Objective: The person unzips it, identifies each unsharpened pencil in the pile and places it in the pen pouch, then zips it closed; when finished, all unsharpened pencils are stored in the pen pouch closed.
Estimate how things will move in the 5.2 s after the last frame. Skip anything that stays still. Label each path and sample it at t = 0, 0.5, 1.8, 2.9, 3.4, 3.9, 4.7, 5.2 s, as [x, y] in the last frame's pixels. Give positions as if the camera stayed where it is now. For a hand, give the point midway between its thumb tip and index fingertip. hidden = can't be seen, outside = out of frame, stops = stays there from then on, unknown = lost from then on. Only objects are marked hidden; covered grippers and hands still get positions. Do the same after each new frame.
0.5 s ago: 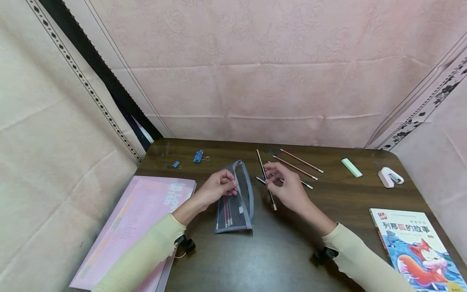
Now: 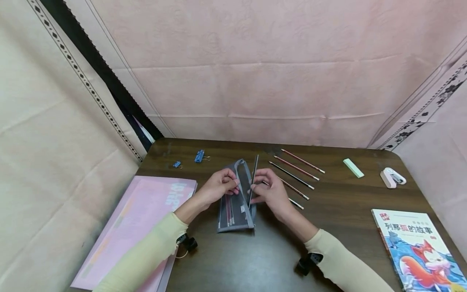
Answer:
gray mesh pen pouch: [236, 200] [237, 201] [240, 198] [239, 197] [238, 197] [238, 197] [233, 182] [231, 178]
dark unsharpened pencil: [253, 182] [246, 187] hidden hidden hidden hidden hidden hidden
left hand: [237, 181] [238, 181] [237, 180] [237, 179] [236, 179] [233, 179] [240, 208] [239, 202]
right hand: [252, 179] [243, 186] [256, 213] [255, 228] [254, 221] [254, 220] [248, 204] [244, 196]

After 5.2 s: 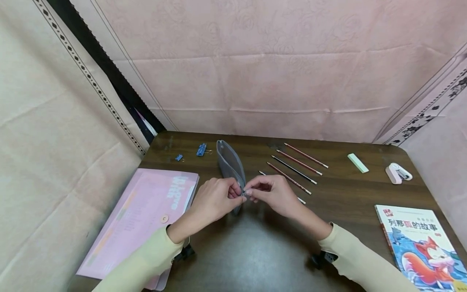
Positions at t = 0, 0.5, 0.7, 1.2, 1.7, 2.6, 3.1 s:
gray mesh pen pouch: [231, 173] [231, 169] [232, 170] [240, 176] [251, 179] [253, 206] [247, 214]
left hand: [240, 197] [234, 193] [231, 193] [235, 201] [230, 201] [206, 201] [203, 222]
right hand: [245, 191] [240, 181] [241, 173] [247, 150] [274, 138] [294, 199] [285, 226]

